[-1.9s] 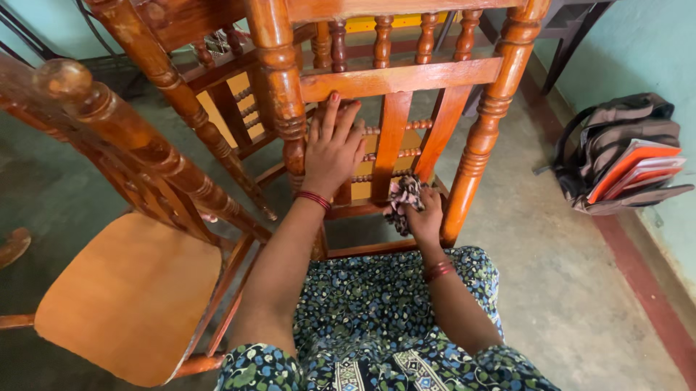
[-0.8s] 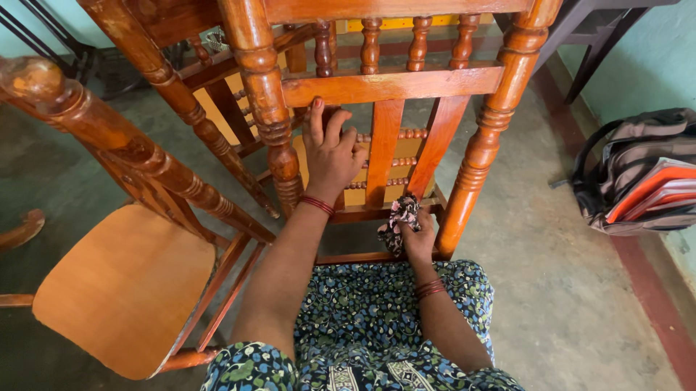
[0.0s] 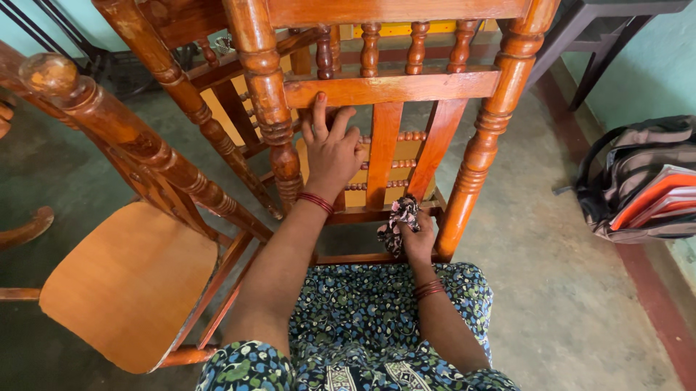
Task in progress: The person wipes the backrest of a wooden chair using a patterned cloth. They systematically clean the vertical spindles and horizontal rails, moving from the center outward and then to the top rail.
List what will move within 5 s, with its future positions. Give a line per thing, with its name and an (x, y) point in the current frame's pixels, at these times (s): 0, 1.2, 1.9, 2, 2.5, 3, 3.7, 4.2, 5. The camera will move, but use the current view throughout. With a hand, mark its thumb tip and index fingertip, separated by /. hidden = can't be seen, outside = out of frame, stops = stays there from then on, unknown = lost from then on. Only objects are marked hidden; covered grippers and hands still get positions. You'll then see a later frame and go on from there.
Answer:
black and pink patterned cloth: (400, 223) (341, 178) (356, 203) (359, 203) (353, 231) (352, 204) (337, 219) (355, 199) (369, 204)
left hand: (354, 143)/(351, 142) (316, 139)/(319, 142) (355, 148)/(354, 139) (358, 143)/(357, 142) (349, 206)/(351, 198) (350, 150)/(348, 137) (351, 183)/(358, 169) (357, 147)/(364, 132) (350, 154)/(348, 146)
right hand: (399, 222)/(407, 213) (405, 160)/(419, 136) (383, 121)/(400, 107) (383, 121)/(399, 108) (383, 128)/(397, 106) (381, 125)/(396, 107) (384, 124)/(399, 110) stops

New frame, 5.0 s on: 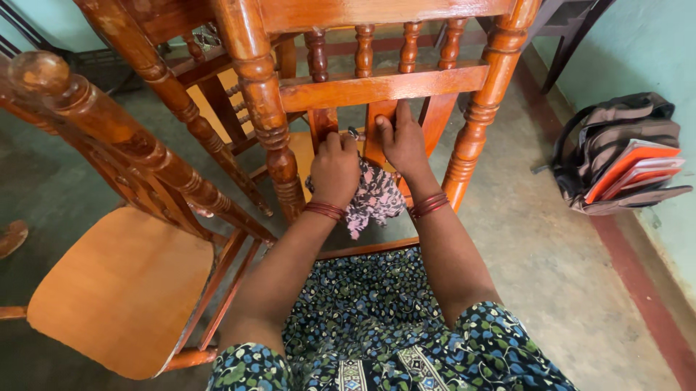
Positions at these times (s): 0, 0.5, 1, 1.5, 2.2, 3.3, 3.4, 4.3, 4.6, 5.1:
black and pink patterned cloth: (371, 195) (350, 210) (364, 206) (361, 205) (365, 205) (363, 199) (364, 198) (354, 204) (374, 188) (352, 194)
left hand: (348, 148)/(346, 140) (374, 124)/(366, 130) (363, 143)/(357, 137) (357, 154)/(355, 144) (357, 151)/(353, 134) (359, 149)/(360, 142) (354, 160)/(358, 146) (334, 162)/(332, 136) (316, 106)/(307, 76) (317, 107)/(307, 82)
right hand: (379, 118)/(392, 107) (378, 119)/(391, 106) (381, 118)/(399, 97) (381, 121)/(399, 102) (382, 123)/(400, 104) (382, 124)/(399, 107) (382, 126)/(400, 105) (362, 180)/(366, 154) (347, 160)/(350, 135) (346, 154)/(350, 133)

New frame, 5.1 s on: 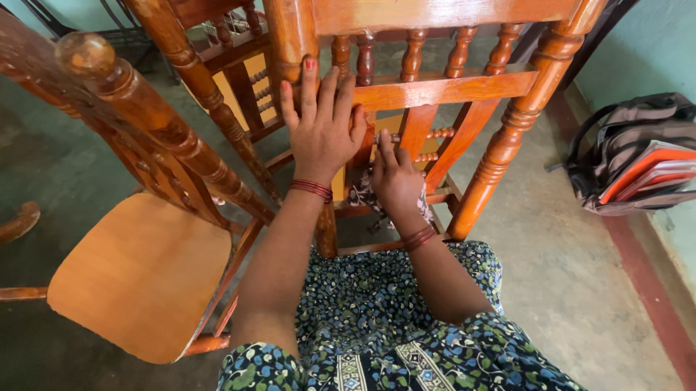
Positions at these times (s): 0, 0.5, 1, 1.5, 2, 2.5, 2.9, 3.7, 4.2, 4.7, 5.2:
black and pink patterned cloth: (383, 193) (381, 196) (373, 195) (383, 204) (366, 188) (371, 186) (391, 193) (386, 186) (384, 180) (392, 197) (391, 182)
right hand: (378, 153)/(383, 131) (384, 152)/(384, 130) (379, 143)/(376, 124) (398, 159)/(401, 143) (381, 142)/(379, 134) (384, 140)/(376, 132) (378, 165)/(375, 155) (387, 149)/(385, 136) (387, 149)/(384, 133) (383, 167)/(381, 156) (391, 142)/(391, 133)

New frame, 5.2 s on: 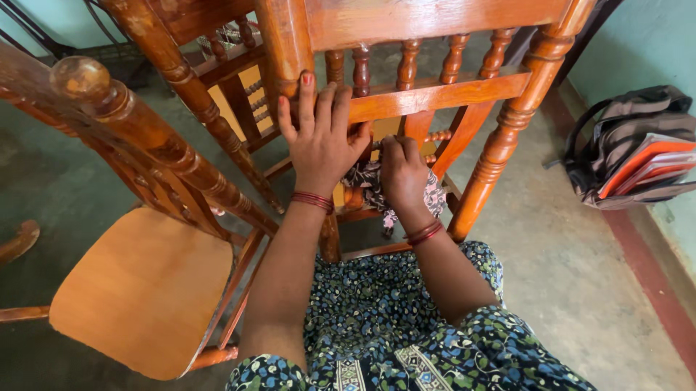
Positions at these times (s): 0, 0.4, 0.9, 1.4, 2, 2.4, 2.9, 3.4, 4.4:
black and pink patterned cloth: (389, 187) (391, 189) (404, 205) (417, 137) (465, 139) (441, 139) (433, 160) (418, 175) (463, 131)
left hand: (364, 117)/(343, 89) (364, 116)/(343, 89) (364, 118)/(344, 90) (353, 121)/(347, 97) (376, 134)/(358, 111) (377, 143)/(361, 120) (393, 176)/(382, 148) (381, 161)/(381, 133) (417, 199)/(414, 177)
right hand: (387, 147)/(387, 138) (386, 147)/(384, 136) (419, 168)/(424, 165) (378, 129)/(419, 87) (480, 122)/(527, 86) (453, 129)/(492, 102) (470, 127)/(489, 88) (523, 163)/(533, 139) (474, 135)/(486, 103)

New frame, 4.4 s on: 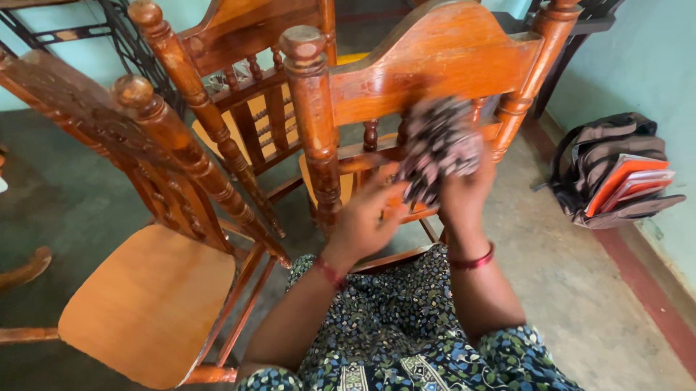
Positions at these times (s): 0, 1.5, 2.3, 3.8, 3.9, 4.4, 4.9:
black and pink patterned cloth: (438, 147) (509, 152) (504, 143) (356, 96) (384, 98) (433, 166) (425, 190)
wooden chair with spindle backrest: (405, 179) (404, 178) (396, 167) (385, 158) stops
left hand: (402, 205)/(398, 187) (338, 197)/(328, 189) (325, 161)/(319, 160) (305, 137)/(304, 153) (305, 136)/(301, 156) (305, 137)/(301, 155) (306, 138)/(305, 146)
right hand: (448, 150)/(455, 123) (481, 155)/(490, 145) (476, 142)/(496, 139) (340, 122)/(326, 95) (376, 114)/(361, 94) (410, 178)/(425, 157) (418, 198)/(436, 183)

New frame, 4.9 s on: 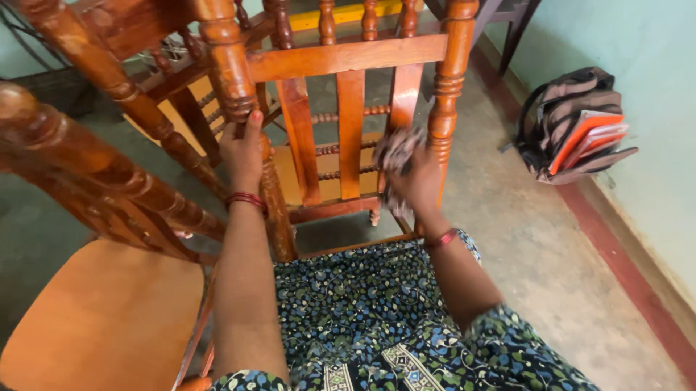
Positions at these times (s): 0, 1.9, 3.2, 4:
black and pink patterned cloth: (398, 161) hidden (208, 6) outside
left hand: (256, 112)/(257, 122) (255, 112)/(256, 126) (247, 123)/(258, 133) (229, 130)/(254, 133)

